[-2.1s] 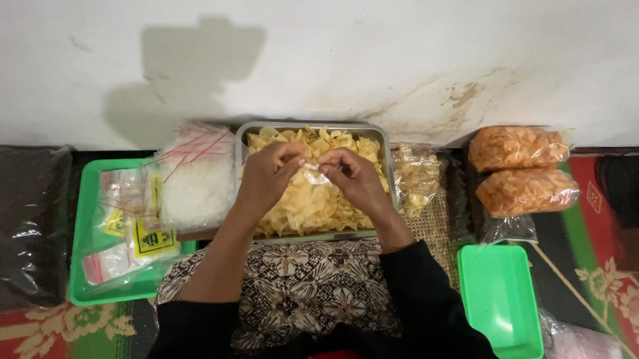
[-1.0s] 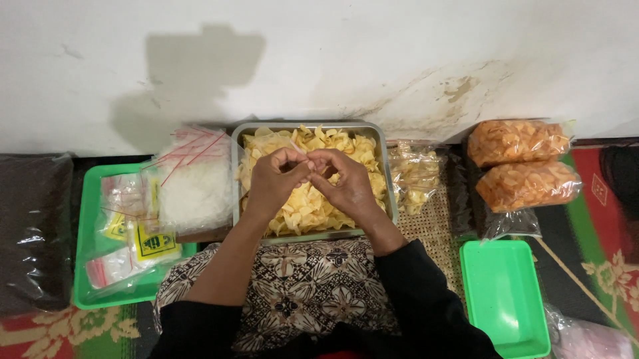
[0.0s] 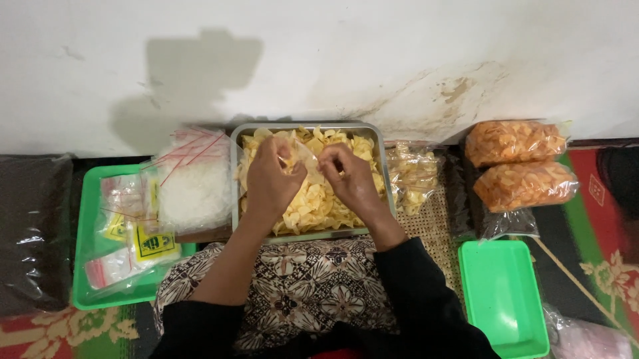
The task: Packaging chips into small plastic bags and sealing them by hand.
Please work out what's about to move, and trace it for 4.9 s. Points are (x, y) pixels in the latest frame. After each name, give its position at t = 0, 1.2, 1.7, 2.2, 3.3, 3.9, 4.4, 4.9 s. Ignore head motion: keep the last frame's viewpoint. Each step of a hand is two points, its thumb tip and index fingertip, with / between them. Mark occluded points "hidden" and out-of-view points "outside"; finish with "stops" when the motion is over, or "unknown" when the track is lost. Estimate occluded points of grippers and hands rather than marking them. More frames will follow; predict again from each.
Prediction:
small clear zip bag with red seal: (305, 166) (310, 194) (330, 220) (327, 218) (312, 222) (302, 193) (287, 159) (300, 162)
left hand: (299, 163)/(286, 154) (303, 171)/(308, 164) (313, 176)/(306, 184) (318, 208)/(317, 201) (299, 171)/(291, 202) (287, 183)/(292, 181) (269, 158)/(273, 150) (280, 157)/(286, 152)
right hand: (323, 161)/(319, 159) (331, 175)/(331, 174) (350, 168)/(348, 173) (344, 182)/(340, 196) (329, 210)/(327, 224) (333, 158)/(325, 152) (344, 174)/(341, 165) (329, 190)/(330, 168)

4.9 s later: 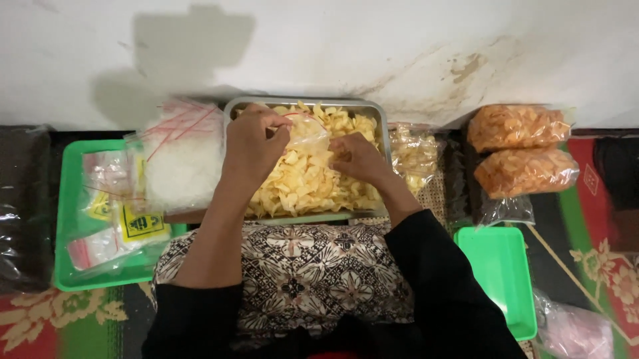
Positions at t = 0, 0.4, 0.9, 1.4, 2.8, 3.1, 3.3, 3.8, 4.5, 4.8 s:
small clear zip bag with red seal: (305, 135) (326, 143) (324, 155) (323, 154) (329, 148) (330, 152) (325, 154) (329, 153) (332, 147) (326, 145)
round yellow chip: hidden hidden (354, 121) (326, 141) hidden hidden hidden hidden hidden hidden
left hand: (285, 128)/(290, 123) (309, 142)/(313, 136) (310, 152)/(312, 145) (315, 151)/(316, 142) (315, 148)/(315, 137) (319, 154)/(321, 143) (318, 153)/(318, 140) (322, 153)/(328, 134) (328, 158)/(333, 139) (316, 143)/(317, 126)
right hand: (330, 168)/(332, 146) (334, 162)/(337, 151) (359, 128)/(365, 124) (337, 148)/(330, 146) (371, 148)/(373, 146) (352, 133)/(351, 129) (334, 145)/(330, 141) (336, 153)/(332, 148) (332, 174)/(334, 169) (369, 142)/(361, 137)

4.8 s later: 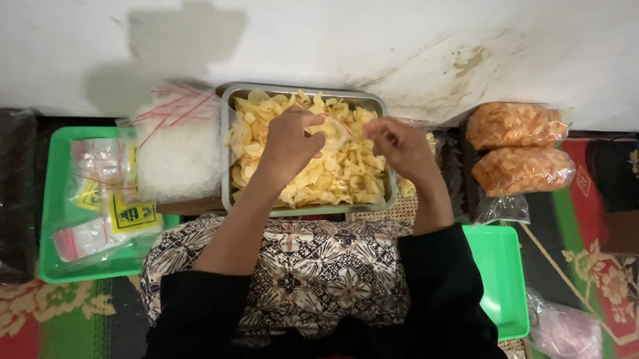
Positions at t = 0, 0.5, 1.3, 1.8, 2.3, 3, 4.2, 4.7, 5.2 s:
right hand: (374, 136)/(366, 130) (359, 165)/(358, 153) (347, 136)/(339, 131) (371, 165)/(371, 149) (365, 171)/(362, 152) (365, 151)/(364, 133) (357, 128)/(349, 121) (352, 127)/(343, 117) (346, 163)/(342, 144)

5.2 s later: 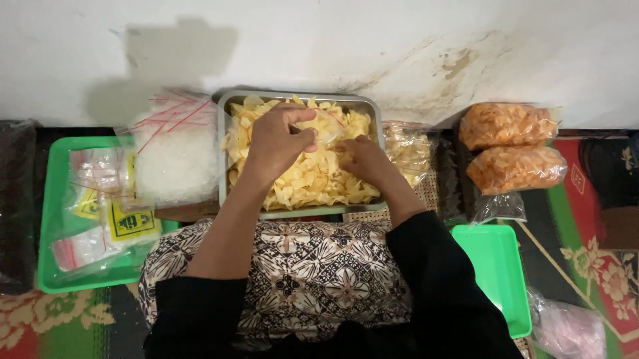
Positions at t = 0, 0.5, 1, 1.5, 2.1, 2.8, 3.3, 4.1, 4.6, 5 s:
small clear zip bag with red seal: (323, 132) (325, 133) (331, 141) (326, 132) (326, 133) (333, 144) (328, 135) (327, 138) (326, 135) (325, 129)
thin yellow chip: hidden hidden hidden hidden hidden hidden hidden (367, 112) (353, 117) hidden
right hand: (342, 167)/(337, 148) (368, 130)/(367, 121) (353, 124)/(349, 112) (340, 165)/(336, 146) (352, 156)/(351, 152) (347, 128)/(347, 122) (346, 157)/(343, 146) (365, 116)/(376, 106) (361, 120)/(361, 109) (341, 156)/(335, 145)

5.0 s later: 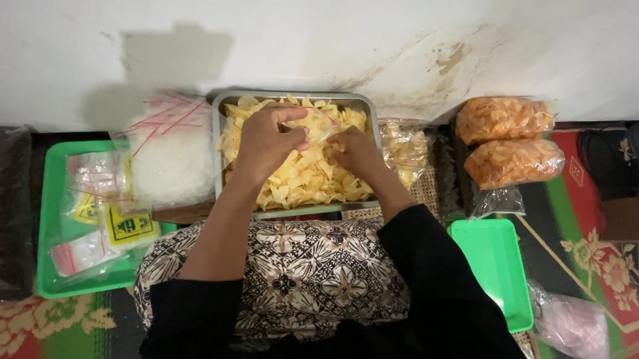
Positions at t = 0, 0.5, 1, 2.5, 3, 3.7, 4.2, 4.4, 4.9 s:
curled yellow chip: hidden hidden hidden hidden hidden hidden hidden (355, 103) (317, 128)
left hand: (306, 137)/(306, 117) (305, 137)/(305, 118) (306, 137)/(305, 119) (311, 140)/(308, 126) (308, 151)/(314, 126) (295, 144)/(305, 122) (296, 141)/(306, 120) (299, 143)/(307, 120) (302, 144)/(307, 122)
right hand: (336, 154)/(329, 144) (332, 161)/(334, 153) (329, 165)/(332, 156) (335, 126)/(328, 114) (346, 123)/(338, 114) (329, 146)/(332, 128) (344, 137)/(342, 132) (364, 109)/(362, 97) (326, 127)/(322, 122)

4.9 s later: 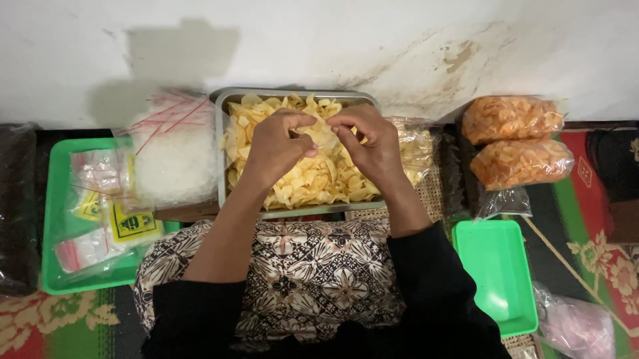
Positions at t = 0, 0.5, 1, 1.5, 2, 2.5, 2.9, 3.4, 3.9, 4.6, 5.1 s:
right hand: (332, 126)/(328, 121) (335, 126)/(329, 123) (371, 150)/(368, 147) (353, 162)/(356, 157) (358, 114)/(359, 110) (354, 144)/(348, 138) (347, 155)/(346, 147) (347, 156)/(347, 150) (343, 122)/(341, 113) (352, 127)/(352, 120) (345, 130)/(348, 126)

